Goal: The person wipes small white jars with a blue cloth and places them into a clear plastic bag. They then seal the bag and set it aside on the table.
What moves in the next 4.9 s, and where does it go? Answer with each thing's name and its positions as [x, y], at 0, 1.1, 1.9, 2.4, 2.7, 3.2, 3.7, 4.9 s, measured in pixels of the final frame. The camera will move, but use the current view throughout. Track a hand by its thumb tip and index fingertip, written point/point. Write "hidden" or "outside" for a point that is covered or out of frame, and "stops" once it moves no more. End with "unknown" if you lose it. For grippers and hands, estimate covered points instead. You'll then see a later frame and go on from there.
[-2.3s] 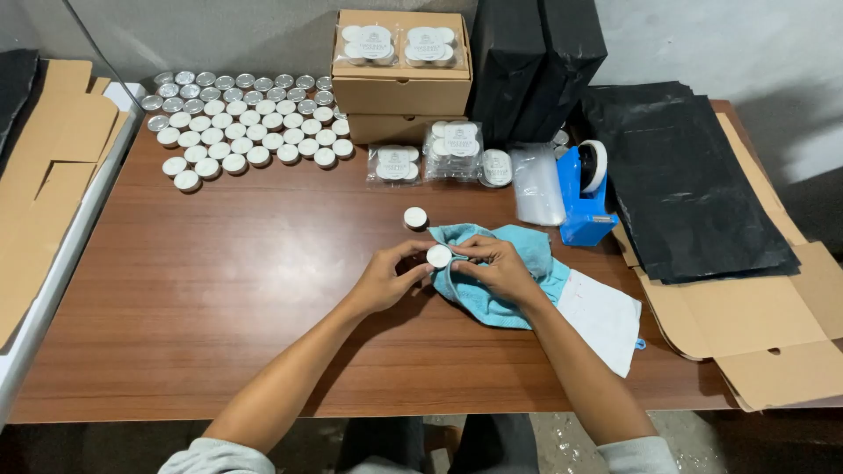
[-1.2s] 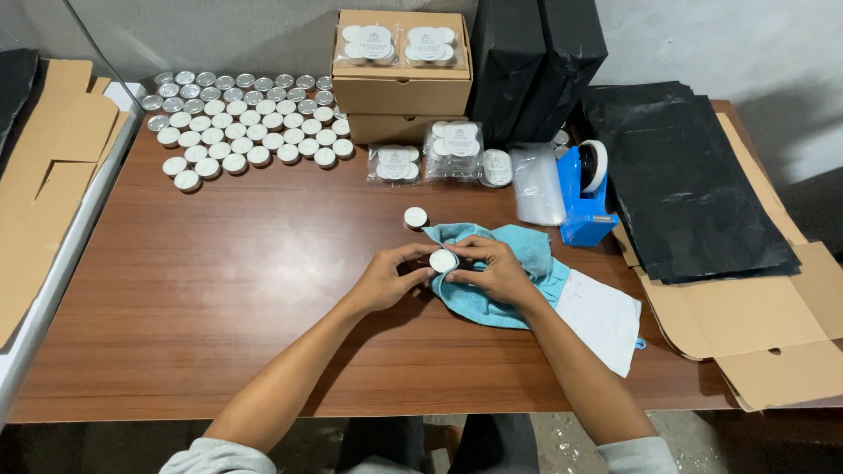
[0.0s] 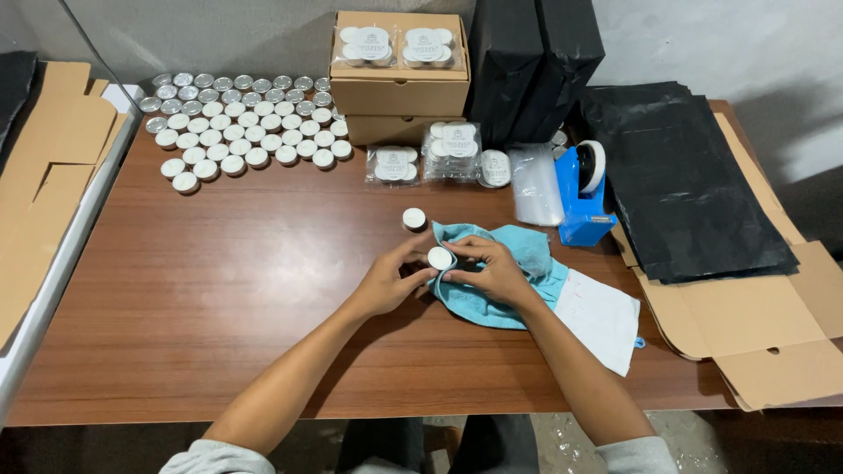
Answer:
white tealight candle: [440, 258] [438, 254] [444, 264] [426, 243] [392, 224] stops
left hand: [438, 272]/[439, 232] [434, 269]/[434, 243] [440, 276]/[442, 251] [427, 260]/[420, 236] [393, 241]/[384, 222] [392, 242]/[378, 219] [390, 237]/[376, 224] [376, 226]/[369, 218]
right hand: [443, 277]/[441, 244] [454, 261]/[447, 233] [446, 262]/[445, 241] [455, 247]/[458, 234] [457, 242]/[458, 238] [452, 247]/[452, 242] [466, 245]/[467, 228] [569, 299]/[589, 283]

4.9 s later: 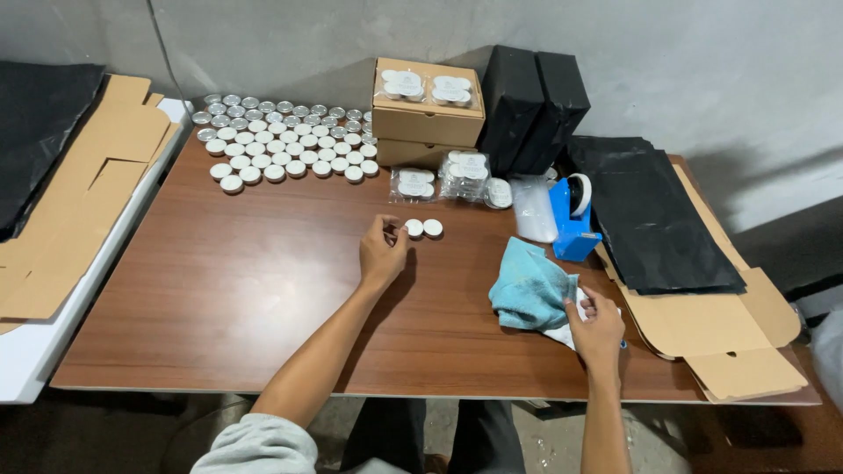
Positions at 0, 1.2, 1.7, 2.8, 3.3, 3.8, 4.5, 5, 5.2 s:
white tealight candle: [232, 184] [238, 193] [390, 214] [456, 258] [460, 261] stops
left hand: [405, 230]/[399, 224] [250, 199]/[228, 197] [399, 227]/[387, 205] [459, 273]/[451, 247] [458, 273]/[457, 249] [457, 281]/[459, 257] stops
right hand: [568, 302]/[584, 289] [559, 256]/[548, 247] [505, 248]/[505, 238] [466, 270]/[463, 245] [463, 278]/[461, 247] [460, 283]/[459, 250] [458, 282]/[457, 250] [464, 276]/[462, 256] [458, 282]/[458, 250]

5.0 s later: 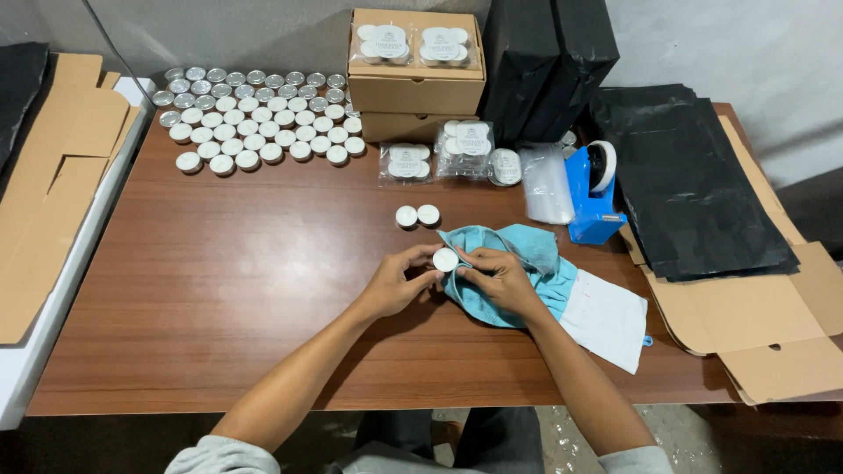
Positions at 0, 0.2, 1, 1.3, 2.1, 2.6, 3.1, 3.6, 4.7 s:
right hand: [456, 272]/[452, 250] [448, 281]/[447, 244] [456, 269]/[453, 248] [454, 276]/[455, 239] [454, 270]/[452, 244] [454, 273]/[451, 238] [451, 276]/[450, 238] [449, 274]/[452, 239] [444, 271]/[440, 236]

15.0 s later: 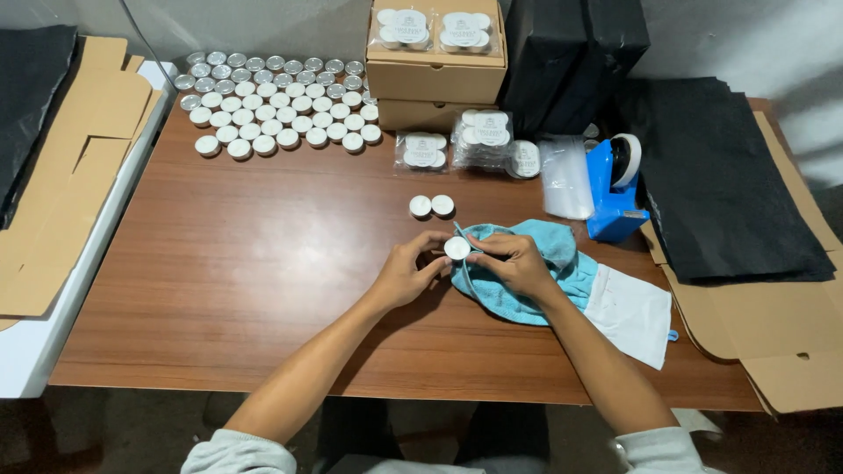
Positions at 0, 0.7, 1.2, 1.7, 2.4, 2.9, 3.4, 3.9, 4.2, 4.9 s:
white tealight candle: [457, 248] [457, 249] [456, 248] [457, 251] [424, 220] [399, 211] [404, 209] stops
left hand: [451, 264]/[454, 241] [452, 264]/[453, 239] [453, 265]/[451, 240] [452, 264]/[450, 240] [421, 237]/[413, 212] [400, 226]/[388, 213] [404, 224]/[394, 209] [404, 222]/[391, 200] [366, 209]/[364, 191] [355, 182]/[351, 159]
right hand: [469, 258]/[466, 239] [464, 261]/[462, 234] [466, 265]/[462, 222] [462, 264]/[459, 235] [470, 249]/[466, 239] [467, 253]/[463, 243] [467, 255]/[462, 245] [466, 256]/[462, 245] [465, 258]/[460, 244] [467, 260]/[456, 241]

